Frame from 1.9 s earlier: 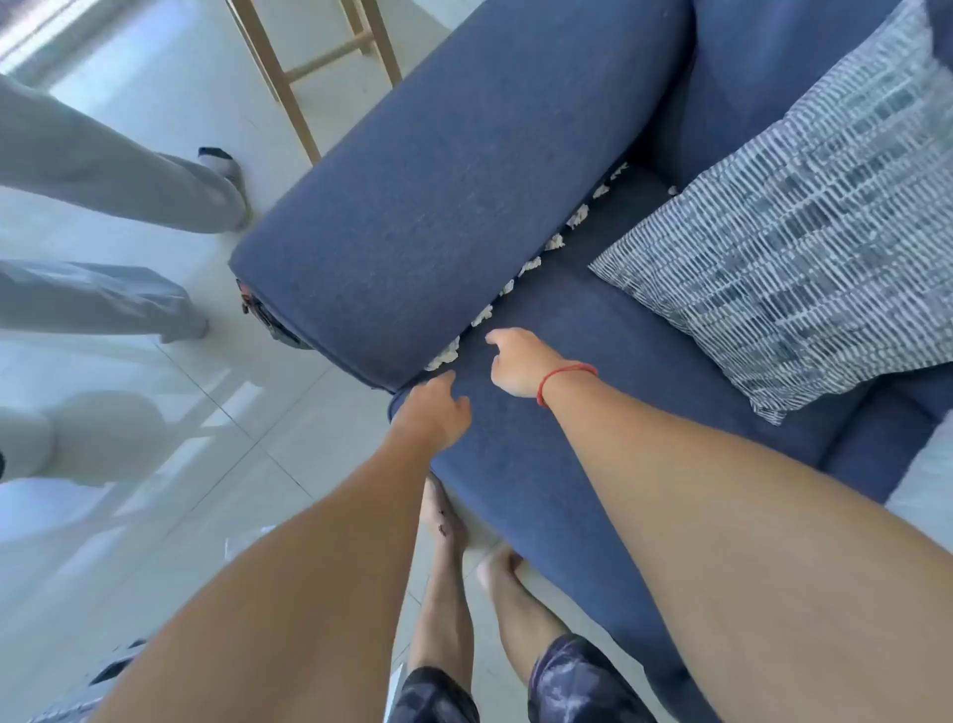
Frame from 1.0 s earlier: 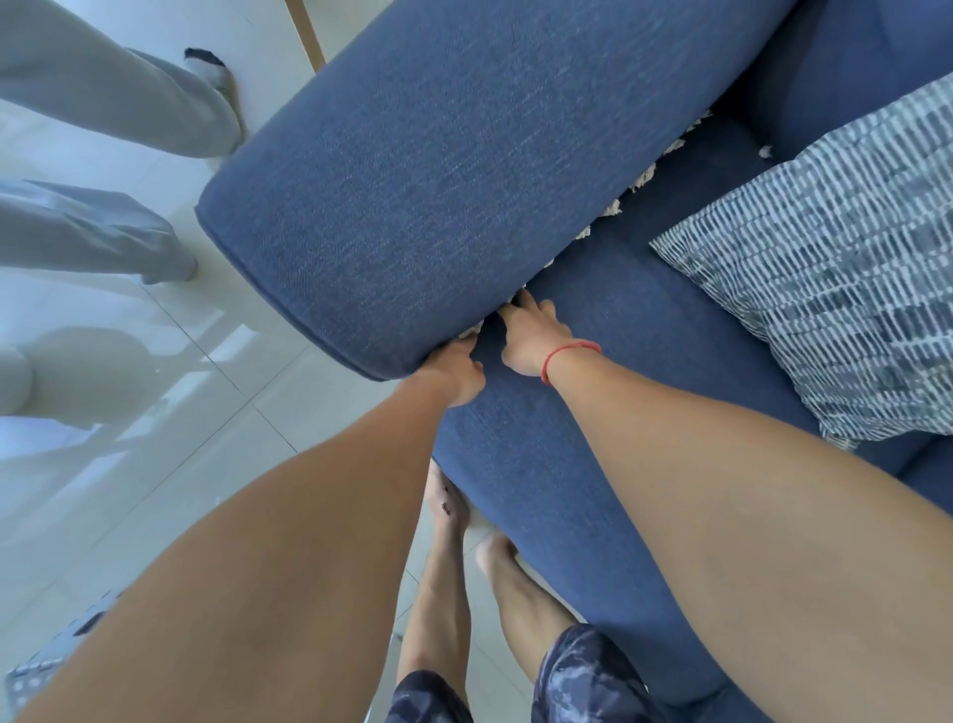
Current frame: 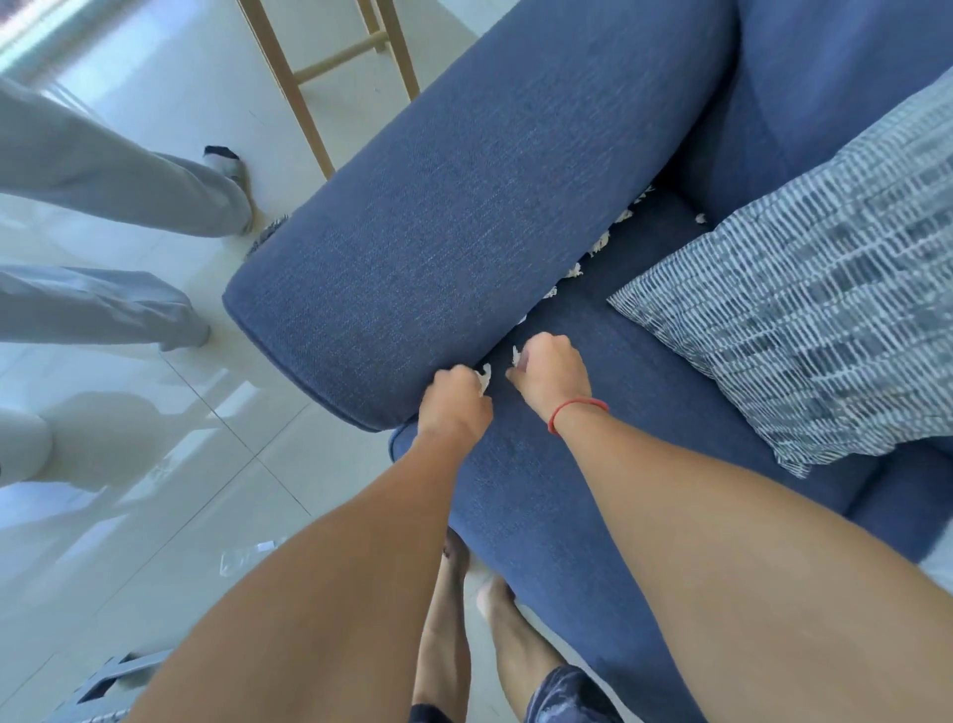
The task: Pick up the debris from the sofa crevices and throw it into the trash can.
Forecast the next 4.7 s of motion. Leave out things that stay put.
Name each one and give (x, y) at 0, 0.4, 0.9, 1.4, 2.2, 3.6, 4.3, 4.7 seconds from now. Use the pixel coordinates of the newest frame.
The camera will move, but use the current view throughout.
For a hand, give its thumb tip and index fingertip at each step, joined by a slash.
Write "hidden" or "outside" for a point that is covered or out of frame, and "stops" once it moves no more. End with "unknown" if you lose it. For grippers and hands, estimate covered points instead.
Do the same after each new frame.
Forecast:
white paper scrap: (484, 376) (465, 230) (179, 157) hidden hidden hidden hidden hidden
white paper scrap: (517, 356) (541, 213) (266, 126) hidden hidden hidden hidden hidden
white paper scrap: (521, 319) (521, 319) hidden hidden hidden (584, 297) (348, 91) (208, 158)
white paper scrap: (549, 292) hidden hidden hidden hidden (622, 263) (450, 61) (287, 149)
left hand: (479, 395)/(472, 398) (436, 247)/(438, 271) (167, 178)/(176, 195) (219, 190)/(218, 194) (615, 268)/(593, 282) (579, 303)/(571, 304) (354, 82)/(360, 92) (210, 162)/(216, 162)
right hand: (515, 369)/(527, 375) (548, 231)/(557, 249) (279, 131)/(280, 145) (305, 157)/(307, 148) (703, 242)/(695, 222) (636, 274)/(623, 263) (458, 58)/(446, 74) (292, 138)/(291, 146)

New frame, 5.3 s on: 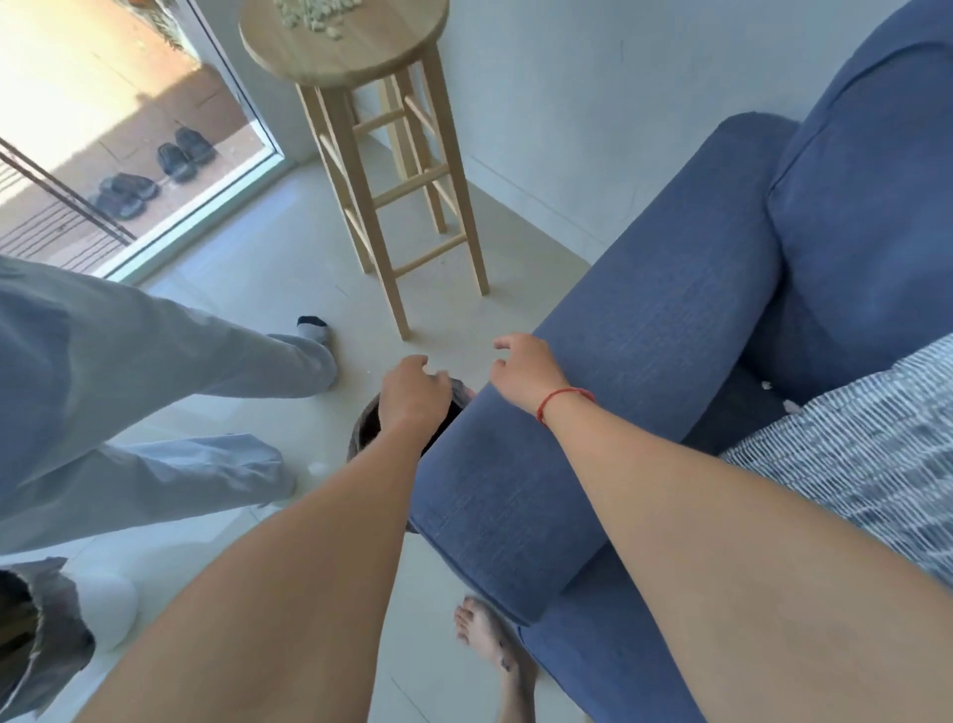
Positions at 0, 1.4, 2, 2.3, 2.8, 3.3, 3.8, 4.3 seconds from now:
white paper scrap: hidden hidden (665, 434) (710, 432) (723, 310) (457, 337) (403, 388) hidden
white paper scrap: (675, 409) (675, 409) (677, 411) (730, 401) (752, 333) (528, 326) (434, 408) hidden
left hand: (437, 369)/(419, 355) (680, 462)/(673, 431) (675, 465)/(668, 437) (709, 437)/(699, 432) (726, 307)/(711, 319) (453, 344)/(452, 334) (403, 385)/(389, 385) (605, 327)/(576, 315)
right hand: (505, 360)/(496, 338) (690, 435)/(674, 425) (692, 429)/(678, 421) (747, 401)/(736, 391) (770, 333)/(750, 332) (538, 323)/(525, 330) (455, 367)/(442, 356) (677, 309)/(677, 291)

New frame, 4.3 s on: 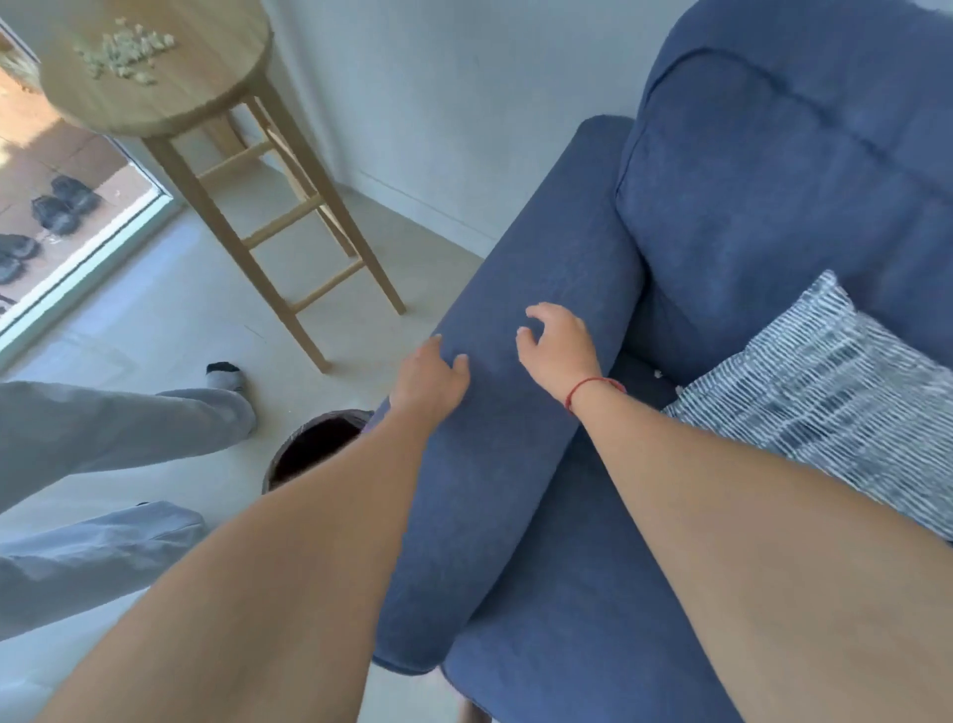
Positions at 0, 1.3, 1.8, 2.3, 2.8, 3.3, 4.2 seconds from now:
white paper scrap: (596, 381) (596, 381) (597, 382) (597, 383) (641, 348) (483, 336) (269, 472)
white paper scrap: (607, 359) (607, 359) (614, 359) (622, 358) (672, 325) (519, 329) (289, 461)
left hand: (461, 353)/(439, 342) (611, 409)/(604, 391) (614, 402)/(599, 380) (612, 404)/(602, 387) (639, 344)/(635, 357) (481, 332)/(483, 358) (244, 441)/(250, 443)
right hand: (526, 326)/(530, 305) (627, 381)/(611, 371) (614, 375)/(602, 365) (633, 372)/(617, 362) (676, 326)/(677, 322) (518, 327)/(516, 335) (312, 413)/(307, 404)

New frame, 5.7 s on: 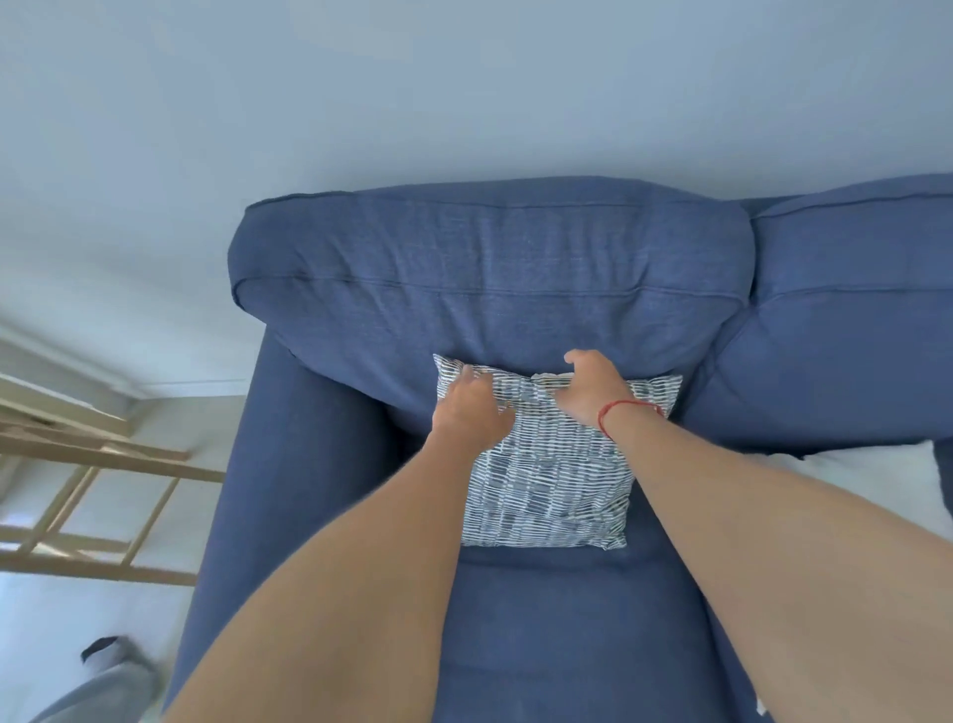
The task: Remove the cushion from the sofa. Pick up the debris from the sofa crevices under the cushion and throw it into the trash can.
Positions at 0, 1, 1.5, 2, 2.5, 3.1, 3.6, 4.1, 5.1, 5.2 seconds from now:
blue and white patterned cushion: (548, 455) (535, 496) (551, 583) (544, 668) stops
white paper scrap: (441, 443) (441, 443) (441, 443) (441, 443) (441, 443) (441, 443) (433, 451) (422, 460) (83, 713) outside
white paper scrap: (469, 447) (469, 447) (469, 447) (469, 447) (469, 447) (469, 447) (464, 450) (458, 446) (109, 673) (102, 693)
left hand: (510, 408)/(488, 379) (463, 553)/(470, 497) outside/(514, 676) (505, 574)/(480, 537) (452, 499)/(435, 480) (446, 468)/(447, 440) (446, 458)/(447, 443) (416, 462)/(423, 459) (75, 716)/(84, 710) outside
right hand: (567, 396)/(569, 370) (566, 534)/(545, 465) outside/(579, 699) (547, 581)/(565, 535) (493, 492)/(503, 470) (475, 478)/(465, 448) (478, 469)/(460, 445) (460, 447)/(461, 439) (106, 673)/(109, 660) (104, 688)/(105, 678)

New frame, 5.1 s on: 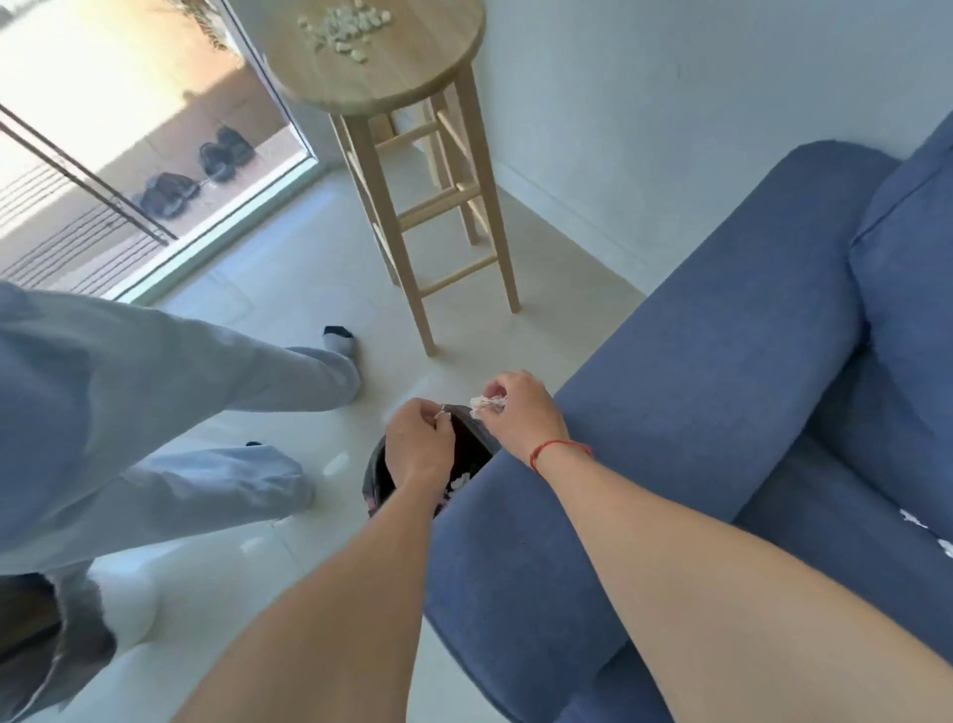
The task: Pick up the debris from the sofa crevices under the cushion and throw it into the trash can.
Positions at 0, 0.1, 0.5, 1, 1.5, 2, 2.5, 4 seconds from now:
white paper scrap: (484, 404) (461, 412) hidden hidden hidden hidden hidden hidden
white paper scrap: (911, 517) (911, 517) (911, 517) (911, 517) (911, 517) (911, 517) hidden (431, 432)
white paper scrap: (946, 547) (946, 547) (946, 547) (946, 547) (946, 547) (946, 547) hidden (495, 426)
left hand: (439, 413)/(440, 412) (420, 420)/(424, 420) (463, 396)/(466, 399) (886, 419)/(846, 396) outside (920, 561)/(937, 531) (914, 553)/(928, 523) (421, 441)/(430, 435)
right hand: (487, 404)/(486, 392) (470, 412)/(465, 401) (547, 393)/(536, 364) (937, 475)/(936, 458) outside outside outside (501, 421)/(492, 422)

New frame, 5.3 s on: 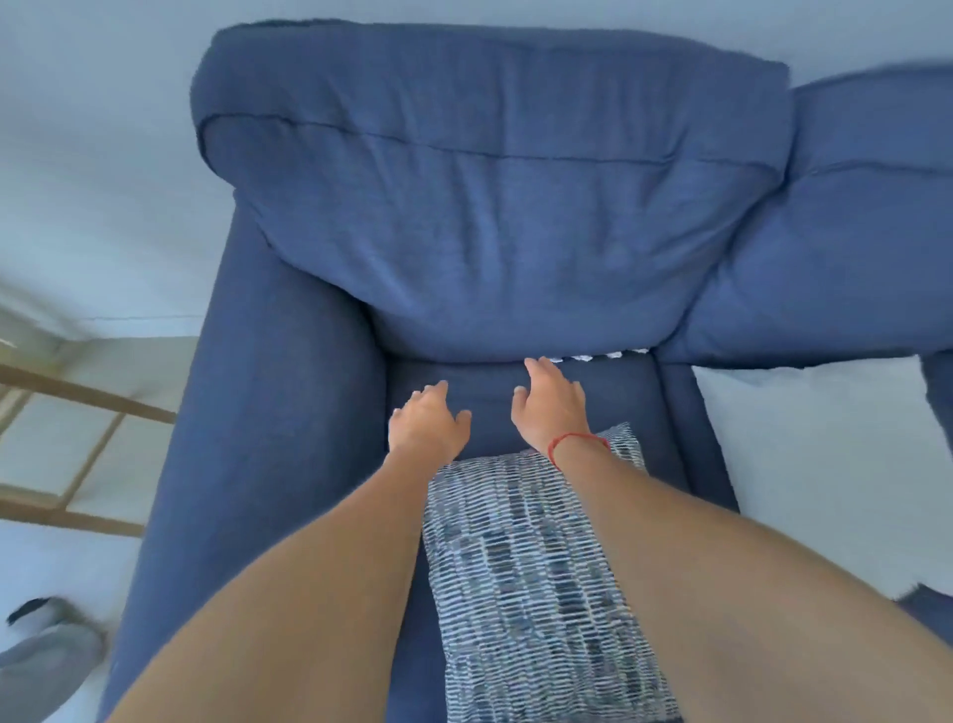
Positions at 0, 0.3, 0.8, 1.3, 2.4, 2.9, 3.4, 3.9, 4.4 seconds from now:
white paper scrap: (554, 359) (554, 359) (554, 359) (554, 359) (468, 373) (110, 492) outside hidden hidden
white paper scrap: (584, 358) (584, 358) (584, 358) (584, 358) (516, 349) (171, 443) (16, 655) hidden hidden
left hand: (464, 407)/(441, 379) (556, 400)/(532, 374) (562, 389)/(544, 368) (564, 390)/(560, 353) (466, 373)/(476, 382) (103, 492)/(113, 483) outside (34, 592)/(32, 580) (451, 373)/(435, 359)
right hand: (524, 389)/(527, 371) (599, 381)/(600, 361) (594, 386)/(592, 363) (588, 387)/(574, 359) (528, 344)/(516, 350) (167, 441)/(168, 453) (14, 648)/(20, 641) (117, 535)/(125, 507) (503, 368)/(501, 362)

